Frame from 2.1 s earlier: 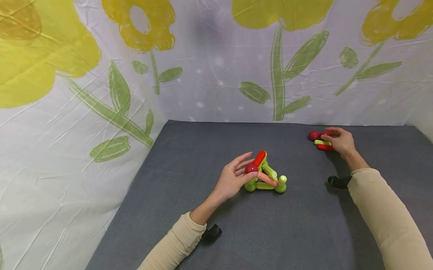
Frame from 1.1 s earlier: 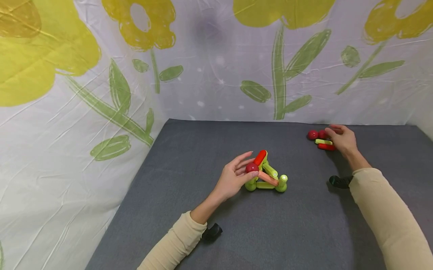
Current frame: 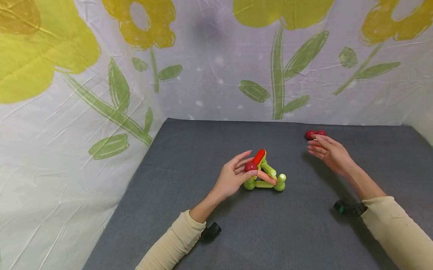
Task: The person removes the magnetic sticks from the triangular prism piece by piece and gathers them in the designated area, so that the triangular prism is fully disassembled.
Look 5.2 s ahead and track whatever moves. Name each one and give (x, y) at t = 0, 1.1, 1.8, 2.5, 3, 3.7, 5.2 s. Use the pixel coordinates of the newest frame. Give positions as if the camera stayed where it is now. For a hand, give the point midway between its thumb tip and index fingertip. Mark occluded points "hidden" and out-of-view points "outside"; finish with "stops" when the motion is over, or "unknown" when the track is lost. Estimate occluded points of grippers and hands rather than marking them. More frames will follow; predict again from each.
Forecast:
long lime-green magnetic stick: (269, 170) (269, 170) (269, 170) (271, 168) (277, 163) (278, 155) (287, 152)
right hand: (307, 138) (269, 162) (263, 166) (264, 166) (270, 162) (266, 154) (280, 147)

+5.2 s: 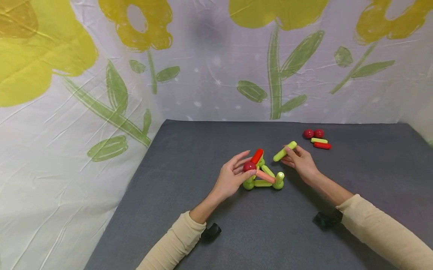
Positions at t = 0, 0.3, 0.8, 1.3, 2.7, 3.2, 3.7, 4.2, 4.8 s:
long lime-green magnetic stick: (285, 151) (297, 151) (315, 149) (324, 150) stops
right hand: (278, 147) (292, 145) (314, 144) (324, 145) (336, 141) (327, 128) (315, 128) (315, 129) (327, 127)

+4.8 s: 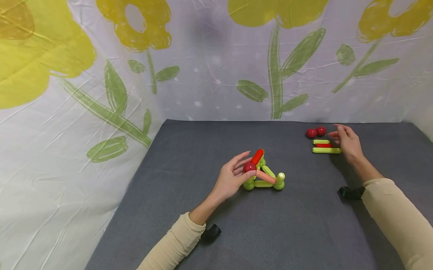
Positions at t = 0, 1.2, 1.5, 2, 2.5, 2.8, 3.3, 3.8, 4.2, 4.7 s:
right hand: (329, 126) (302, 140) (287, 143) (268, 144) (259, 149) (257, 151) (253, 152) stops

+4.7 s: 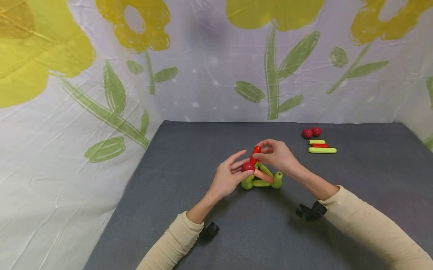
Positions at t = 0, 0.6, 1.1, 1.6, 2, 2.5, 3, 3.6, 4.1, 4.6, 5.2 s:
short red magnetic stick: (255, 154) (273, 142) (294, 142) (307, 150) (316, 156) (320, 156) stops
right hand: (250, 151) (268, 137) (289, 136) (302, 145) (311, 150) (317, 152) (317, 151) (318, 151) (323, 150) (308, 149) (288, 159)

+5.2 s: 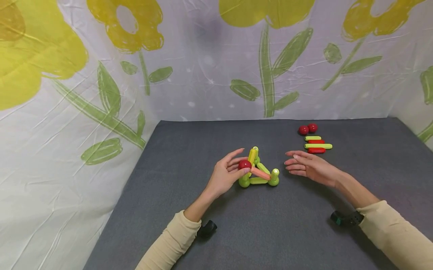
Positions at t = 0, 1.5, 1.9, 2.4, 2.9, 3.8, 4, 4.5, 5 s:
short lime-green magnetic stick: (275, 174) (275, 175) (275, 173) (275, 171) (283, 162) (298, 158) (304, 156) (314, 153) (318, 155)
right hand: (284, 156) (268, 174) (268, 174) (269, 170) (276, 162) (292, 155) (298, 153) (309, 151) (313, 152)

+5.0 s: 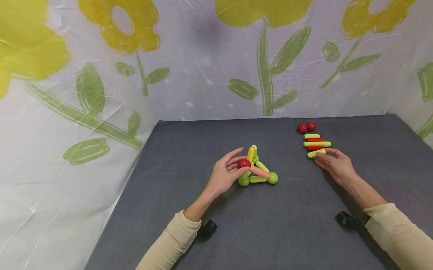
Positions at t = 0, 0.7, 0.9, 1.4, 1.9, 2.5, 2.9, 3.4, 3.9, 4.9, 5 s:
right hand: (312, 151) (316, 153) (316, 153) (317, 153) (313, 144) (287, 149) (273, 151) (249, 159) (238, 169) (241, 168) (242, 167)

